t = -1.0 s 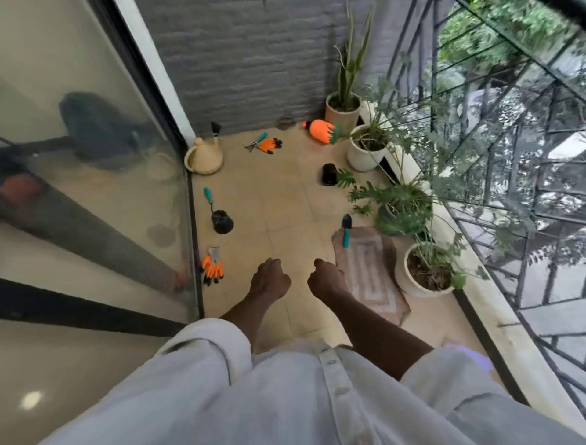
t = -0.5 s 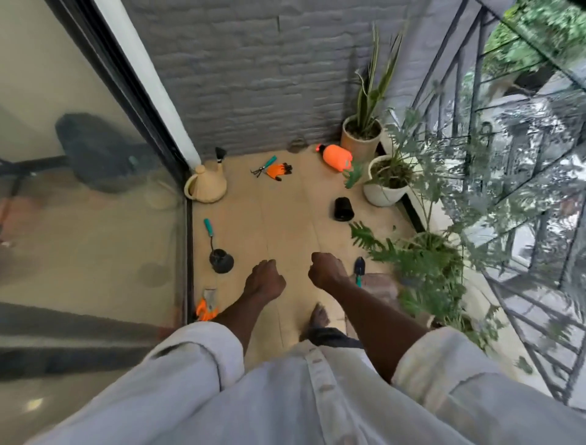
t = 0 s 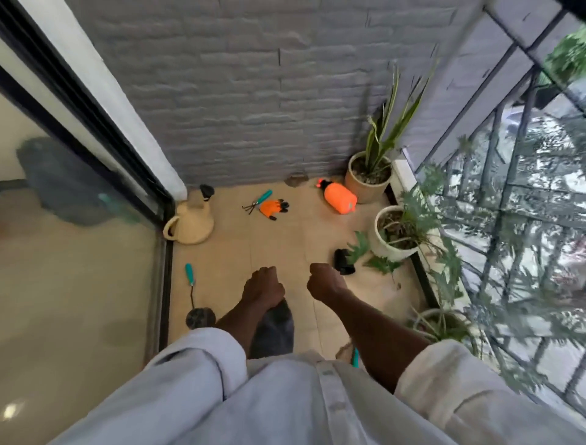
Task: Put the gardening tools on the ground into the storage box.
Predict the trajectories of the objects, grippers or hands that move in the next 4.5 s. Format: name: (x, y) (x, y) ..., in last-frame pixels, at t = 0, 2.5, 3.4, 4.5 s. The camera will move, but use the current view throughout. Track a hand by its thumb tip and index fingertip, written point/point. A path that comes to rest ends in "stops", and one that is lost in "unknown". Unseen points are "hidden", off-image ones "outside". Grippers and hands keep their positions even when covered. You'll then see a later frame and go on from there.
orange pump spray bottle: (339, 197) (332, 204) (291, 121) (210, 303)
left hand: (278, 282)/(274, 276) (307, 191)/(304, 190) (288, 123)/(284, 128) (226, 334)/(218, 346)
right hand: (314, 279)/(313, 278) (322, 185)/(322, 183) (286, 107)/(294, 127) (204, 315)/(198, 317)

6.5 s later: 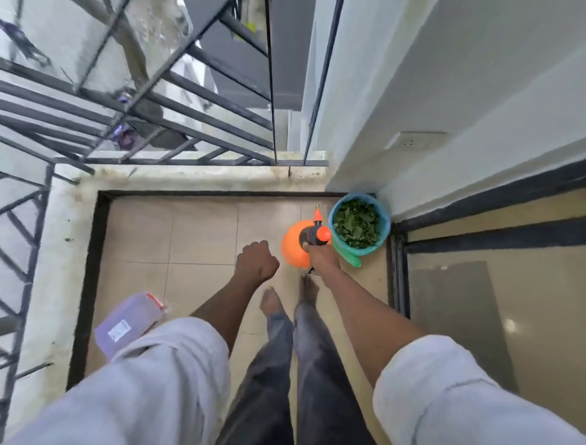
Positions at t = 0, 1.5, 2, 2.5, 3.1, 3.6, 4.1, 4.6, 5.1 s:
orange pump spray bottle: (302, 242) (294, 210) stops
left hand: (270, 255)/(265, 248) (271, 240)/(267, 233) (258, 288)/(252, 280) (240, 400)/(228, 397) outside outside outside outside outside
right hand: (301, 242)/(309, 247) (297, 232)/(294, 228) (266, 264)/(268, 269) (249, 347)/(246, 340) outside outside outside outside outside

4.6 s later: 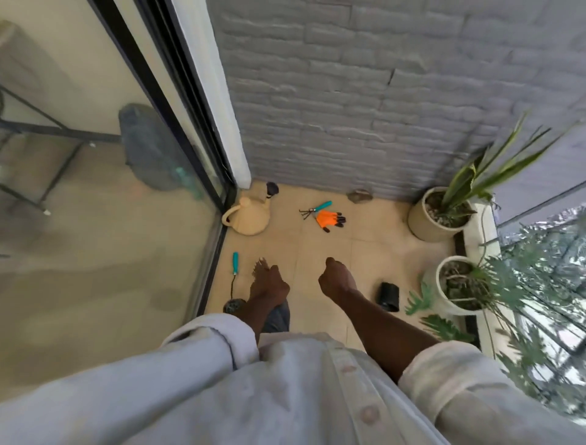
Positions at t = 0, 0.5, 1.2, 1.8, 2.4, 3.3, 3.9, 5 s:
beige watering can: (249, 216) (249, 216) (249, 210) (252, 228) (256, 207) (248, 211) (267, 353) outside
left hand: (282, 279)/(274, 267) (242, 196)/(239, 192) (237, 196)/(230, 190) (246, 213)/(240, 214) (252, 186)/(252, 190) (249, 188)/(253, 194) (273, 360)/(281, 353) outside
right hand: (328, 272)/(328, 265) (280, 195)/(281, 193) (272, 190)/(272, 186) (273, 202)/(271, 202) (271, 175)/(270, 174) (262, 170)/(258, 170) (260, 306)/(246, 311) outside

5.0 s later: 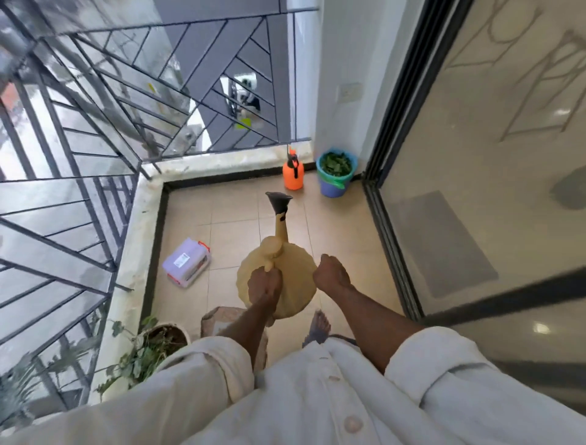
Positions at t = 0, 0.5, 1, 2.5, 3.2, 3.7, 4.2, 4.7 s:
beige watering can: (277, 275) (264, 197) (256, 162) (263, 180) stops
left hand: (272, 264)/(276, 273) (257, 179)/(262, 184) (255, 145)/(256, 147) (260, 172)/(257, 173) (228, 113)/(230, 118) (228, 120)/(224, 127) (256, 141)/(250, 149) (286, 188)/(279, 199)
right hand: (322, 265)/(322, 258) (301, 171)/(301, 172) (278, 134)/(278, 137) (277, 167)/(277, 167) (244, 109)/(244, 111) (236, 111)/(237, 114) (253, 130)/(252, 134) (270, 176)/(268, 182)

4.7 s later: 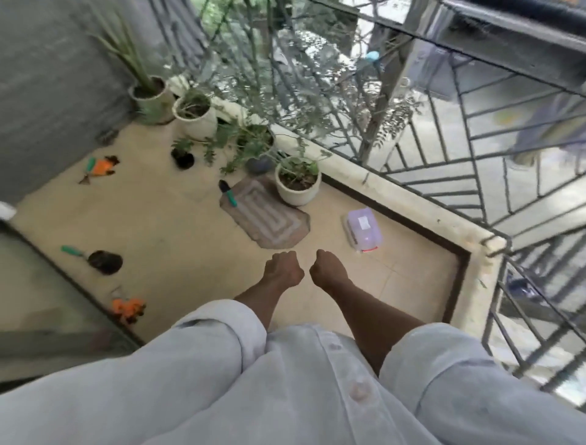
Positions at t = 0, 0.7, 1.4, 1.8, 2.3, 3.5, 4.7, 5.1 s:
left hand: (292, 267)/(291, 259) (126, 260)/(124, 255) (46, 187)/(44, 187) (43, 165)/(39, 166) (36, 132)/(37, 130) (197, 175)/(207, 176) (381, 189)/(378, 189) (368, 209)/(361, 207)
right hand: (320, 266)/(320, 264) (158, 236)/(157, 232) (68, 162)/(70, 163) (63, 149)/(65, 149) (56, 115)/(61, 113) (201, 194)/(207, 197) (410, 221)/(410, 222) (393, 223)/(387, 230)

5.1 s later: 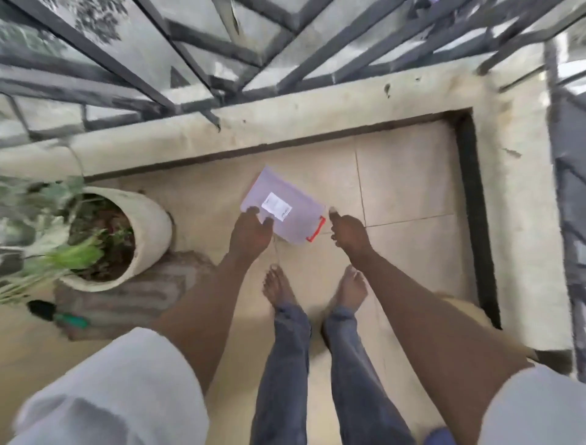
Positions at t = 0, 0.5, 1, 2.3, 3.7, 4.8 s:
translucent purple storage box: (283, 207) (285, 212) (313, 184) (313, 160) stops
left hand: (268, 216)/(256, 213) (261, 173)/(259, 188) (280, 181)/(280, 189) (228, 308)/(219, 270) outside outside
right hand: (330, 209)/(329, 232) (319, 197)/(308, 205) (357, 165)/(355, 174) (294, 305)/(282, 314) outside outside

